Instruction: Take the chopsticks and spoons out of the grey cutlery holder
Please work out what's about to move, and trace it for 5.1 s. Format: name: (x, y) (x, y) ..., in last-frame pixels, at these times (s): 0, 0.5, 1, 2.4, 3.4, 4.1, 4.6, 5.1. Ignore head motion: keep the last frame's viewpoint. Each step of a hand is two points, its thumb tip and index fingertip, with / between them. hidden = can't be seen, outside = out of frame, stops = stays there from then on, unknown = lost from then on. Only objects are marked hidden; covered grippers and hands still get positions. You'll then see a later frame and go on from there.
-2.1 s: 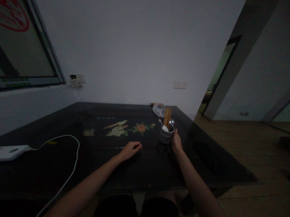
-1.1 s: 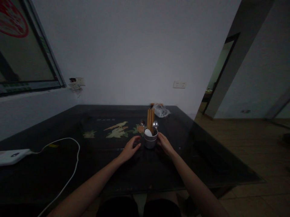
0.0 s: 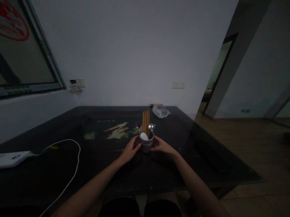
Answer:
bunch of wooden chopsticks and metal spoons: (146, 125) (146, 125) (146, 125) (147, 124) (146, 123) (146, 117) (131, 106) (108, 129)
left hand: (141, 144)/(140, 136) (139, 142)/(140, 137) (137, 135)/(139, 132) (152, 132)/(154, 132) (150, 126)/(153, 129) (150, 111)/(150, 115) (137, 101)/(138, 106) (114, 132)/(113, 131)

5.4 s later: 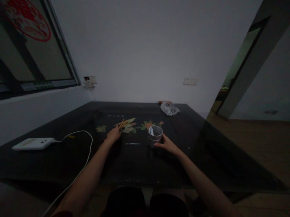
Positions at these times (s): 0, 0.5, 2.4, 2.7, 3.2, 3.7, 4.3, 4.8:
bunch of wooden chopsticks and metal spoons: (117, 130) (120, 131) hidden (119, 137) stops

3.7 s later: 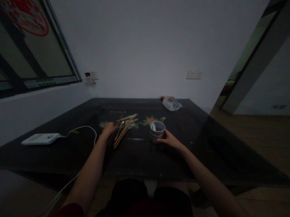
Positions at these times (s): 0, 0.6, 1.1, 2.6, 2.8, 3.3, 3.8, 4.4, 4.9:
white ceramic soup spoon: (154, 127) (154, 127) (154, 127) (154, 127) (154, 128) (155, 127) (130, 111) (121, 125) (121, 128)
left hand: (119, 127)/(117, 129) (124, 126)/(122, 125) (127, 129)/(125, 129) (156, 124)/(157, 122) (154, 125)/(157, 124) (155, 125)/(157, 123) (123, 111)/(124, 110) (117, 127)/(118, 126) (120, 129)/(119, 130)

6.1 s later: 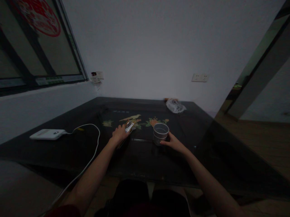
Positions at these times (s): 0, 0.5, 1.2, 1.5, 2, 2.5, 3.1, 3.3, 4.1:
grey cutlery holder: (160, 134) (161, 134) (161, 134) (161, 134) (160, 134) (142, 122) (113, 120) (114, 121) (115, 121)
left hand: (131, 131)/(125, 127) (131, 131)/(127, 127) (127, 128)/(124, 125) (138, 126)/(139, 123) (163, 142)/(159, 127) (145, 128)/(139, 117) (118, 122)/(110, 116) (119, 123)/(111, 118) (119, 124)/(111, 117)

